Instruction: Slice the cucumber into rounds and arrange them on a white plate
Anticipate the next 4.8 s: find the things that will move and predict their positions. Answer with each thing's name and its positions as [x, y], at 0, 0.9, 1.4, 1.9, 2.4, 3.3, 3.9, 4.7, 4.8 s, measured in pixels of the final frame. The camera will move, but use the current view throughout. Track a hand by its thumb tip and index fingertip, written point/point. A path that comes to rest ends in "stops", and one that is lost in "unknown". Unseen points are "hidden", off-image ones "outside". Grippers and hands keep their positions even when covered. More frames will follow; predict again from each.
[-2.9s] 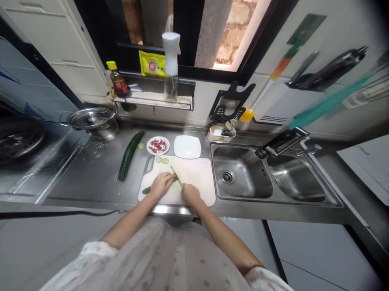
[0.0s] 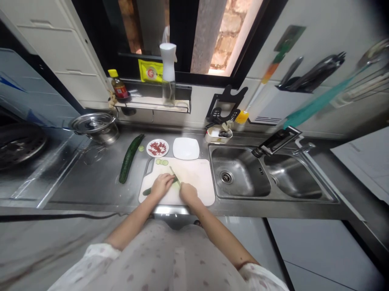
kitchen knife with black handle: [177, 179] [184, 191] [186, 192] [189, 188] [190, 188] [195, 188] [195, 188] [193, 179] [192, 179]
round cucumber slice: hidden hidden hidden [179, 179] [182, 181] [169, 166] [169, 163] stops
left hand: [172, 180]/[175, 177] [173, 180]/[176, 178] [173, 179]/[175, 178] [171, 180]/[173, 176] [178, 179]/[178, 174] [169, 165]/[167, 166] [166, 163]/[167, 163] [168, 171]/[168, 170] [170, 175]/[170, 174]
right hand: [184, 188]/[182, 188] [191, 200]/[189, 200] [192, 200]/[191, 201] [196, 195]/[195, 194] [195, 195]/[195, 186] [203, 196]/[203, 188] [203, 195]/[203, 189] [199, 187]/[198, 189] [196, 186]/[195, 189]

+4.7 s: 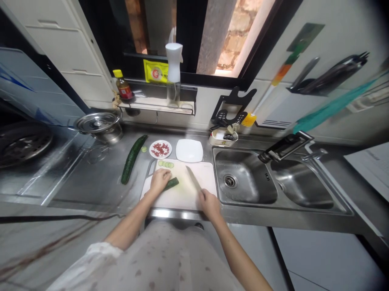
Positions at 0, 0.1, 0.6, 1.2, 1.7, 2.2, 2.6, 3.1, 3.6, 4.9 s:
kitchen knife with black handle: [196, 184] [194, 183] [182, 181] [181, 181] [181, 184] [182, 185] [183, 188] [185, 191] [185, 191] [183, 186]
left hand: [170, 173]/[171, 173] [172, 177]/[173, 177] [174, 183]/[177, 180] stops
right hand: [202, 192]/[200, 193] [199, 191]/[198, 194] [188, 189]/[188, 191] [187, 190]/[186, 192] [189, 194]/[187, 195] [189, 196]/[187, 196] [190, 198]/[188, 197] [193, 204]/[191, 202] [193, 204]/[191, 203] [189, 196]/[187, 196]

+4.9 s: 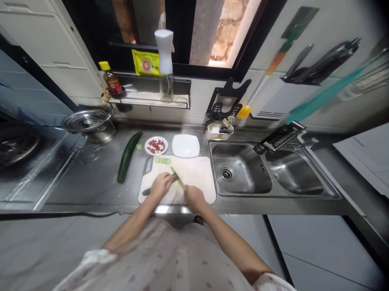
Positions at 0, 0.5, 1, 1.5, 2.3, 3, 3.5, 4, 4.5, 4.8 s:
right hand: [187, 191]/[185, 190] [182, 184]/[181, 183] [185, 187]/[183, 188] stops

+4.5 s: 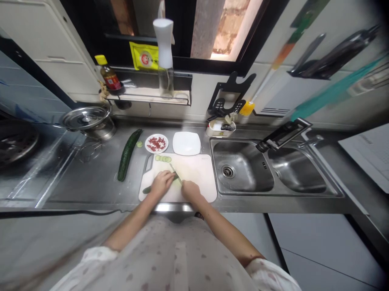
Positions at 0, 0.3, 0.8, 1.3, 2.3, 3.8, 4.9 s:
kitchen knife with black handle: [178, 176] [178, 176] [182, 181] [177, 175] [177, 176] [189, 185] [192, 188]
left hand: [173, 177]/[176, 175] [173, 177]/[176, 175] [174, 177]/[177, 175] [174, 177]/[177, 175] [174, 177]/[177, 176] [171, 175]/[173, 173] [183, 182]/[183, 180]
right hand: [185, 186]/[183, 186] [185, 185]/[183, 185] [188, 191]/[186, 191] [184, 184]/[181, 184] [185, 185]/[182, 185] [200, 193]/[197, 190] [200, 192]/[198, 185]

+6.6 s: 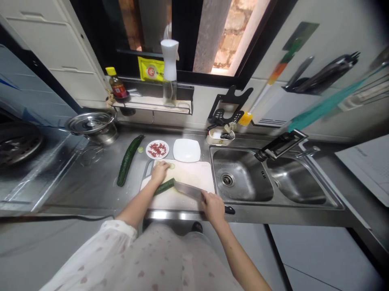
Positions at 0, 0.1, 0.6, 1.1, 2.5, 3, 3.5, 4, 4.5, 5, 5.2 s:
kitchen knife with black handle: [193, 192] [193, 192] [192, 190] [191, 183] [180, 183] [180, 185] [183, 190] [179, 185] [177, 183] stops
left hand: [168, 167]/[171, 167] [168, 167]/[171, 166] [168, 171]/[169, 168] [168, 180]/[169, 179] [172, 184]/[175, 181] stops
right hand: [204, 201]/[202, 192] [204, 201]/[202, 193] [203, 198]/[201, 193] [198, 192]/[196, 192] [185, 191]/[186, 193] [187, 195]/[186, 195] [190, 202]/[189, 202] [187, 196]/[185, 196] [185, 192]/[182, 192] stops

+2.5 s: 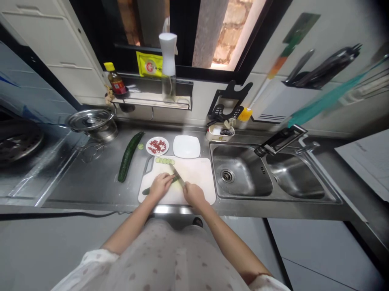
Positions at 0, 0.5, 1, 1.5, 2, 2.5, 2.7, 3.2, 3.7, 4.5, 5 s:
right hand: [185, 186]/[185, 188] [186, 190]/[185, 190] [190, 197]/[188, 196] [187, 191]/[185, 191] [184, 187]/[182, 187] [184, 187]/[182, 186] stops

